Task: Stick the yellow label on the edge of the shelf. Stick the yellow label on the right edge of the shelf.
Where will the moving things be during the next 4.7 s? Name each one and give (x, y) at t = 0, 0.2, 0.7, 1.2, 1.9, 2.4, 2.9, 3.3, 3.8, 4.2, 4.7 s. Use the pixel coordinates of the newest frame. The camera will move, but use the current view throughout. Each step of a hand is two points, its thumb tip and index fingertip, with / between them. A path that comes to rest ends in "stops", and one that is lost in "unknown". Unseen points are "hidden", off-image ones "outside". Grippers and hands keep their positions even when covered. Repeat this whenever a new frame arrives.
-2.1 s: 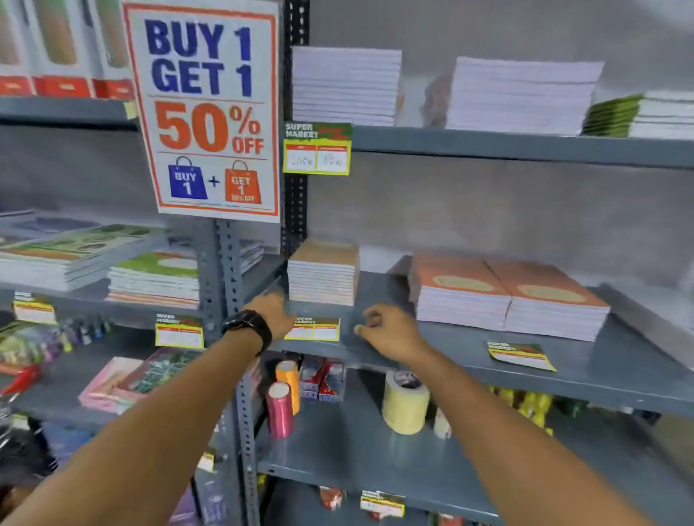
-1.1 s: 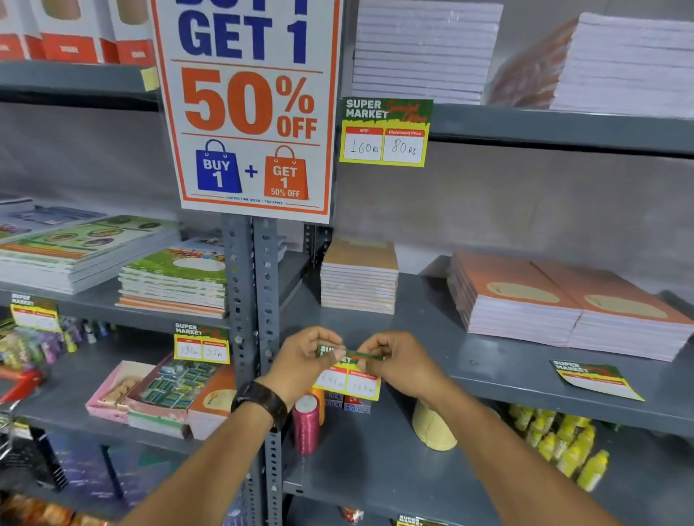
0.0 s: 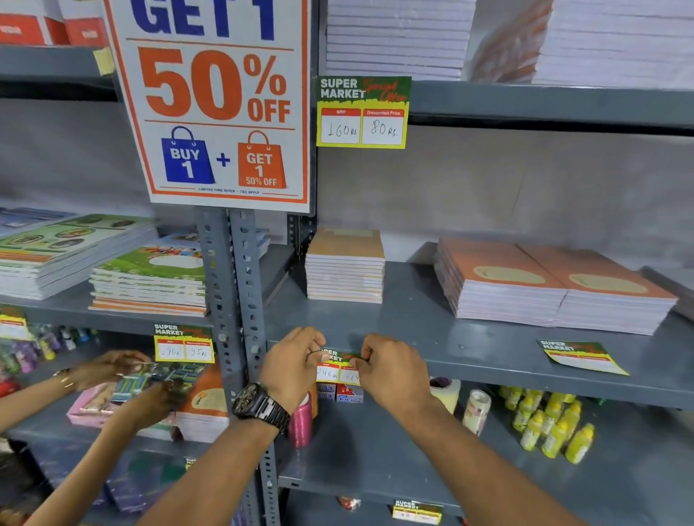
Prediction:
yellow price label: (582, 357) (582, 357) (582, 357) (582, 357) (582, 357) (581, 356) (583, 354) (604, 391) (596, 403) (595, 402) (588, 398)
left hand: (325, 354)/(322, 347) (325, 348)/(320, 344) (354, 414)/(347, 362) (368, 414)/(348, 361) (445, 388)/(449, 370) (562, 335)/(535, 317) (590, 342)/(589, 331) (601, 387)/(602, 374) (593, 401)/(582, 388) (592, 398)/(579, 384) (592, 389)/(565, 367)
right hand: (355, 354)/(368, 357) (355, 353)/(372, 354) (374, 361)/(374, 361) (377, 359)/(374, 359) (456, 328)/(463, 333) (610, 351)/(610, 341) (595, 349)/(586, 342) (624, 397)/(620, 384) (616, 407)/(625, 404) (614, 406)/(626, 403) (615, 400)/(655, 406)

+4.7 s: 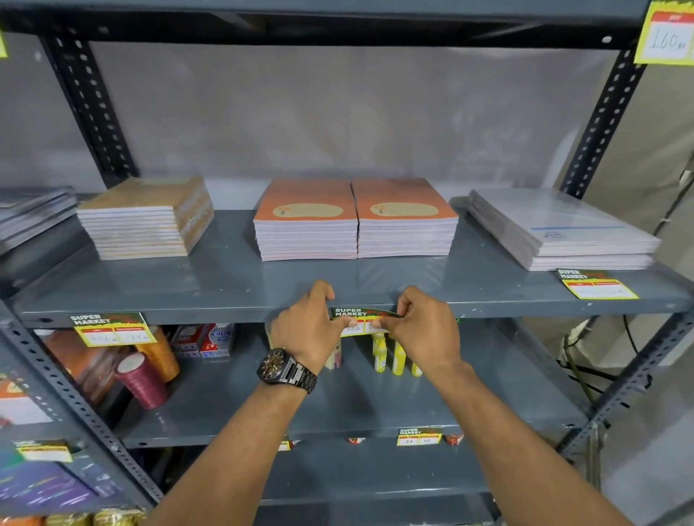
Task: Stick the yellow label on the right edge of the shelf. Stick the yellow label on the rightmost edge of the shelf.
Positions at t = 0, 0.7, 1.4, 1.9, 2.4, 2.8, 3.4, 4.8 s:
yellow price label: (596, 285) (596, 285) (596, 285) (596, 285) (596, 285) (591, 285) (593, 284) (603, 318)
left hand: (355, 313)/(329, 296) (335, 309)/(324, 298) (375, 316)/(351, 293) (340, 315)/(338, 296) (440, 337)/(444, 333) (549, 279)/(545, 280) (583, 269)/(582, 261) (592, 308)/(600, 308)
right hand: (378, 320)/(405, 320) (385, 309)/(403, 312) (388, 307)/(404, 313) (387, 309)/(403, 313) (532, 288)/(545, 303) (634, 275)/(630, 274) (608, 276)/(611, 264) (629, 307)/(637, 307)

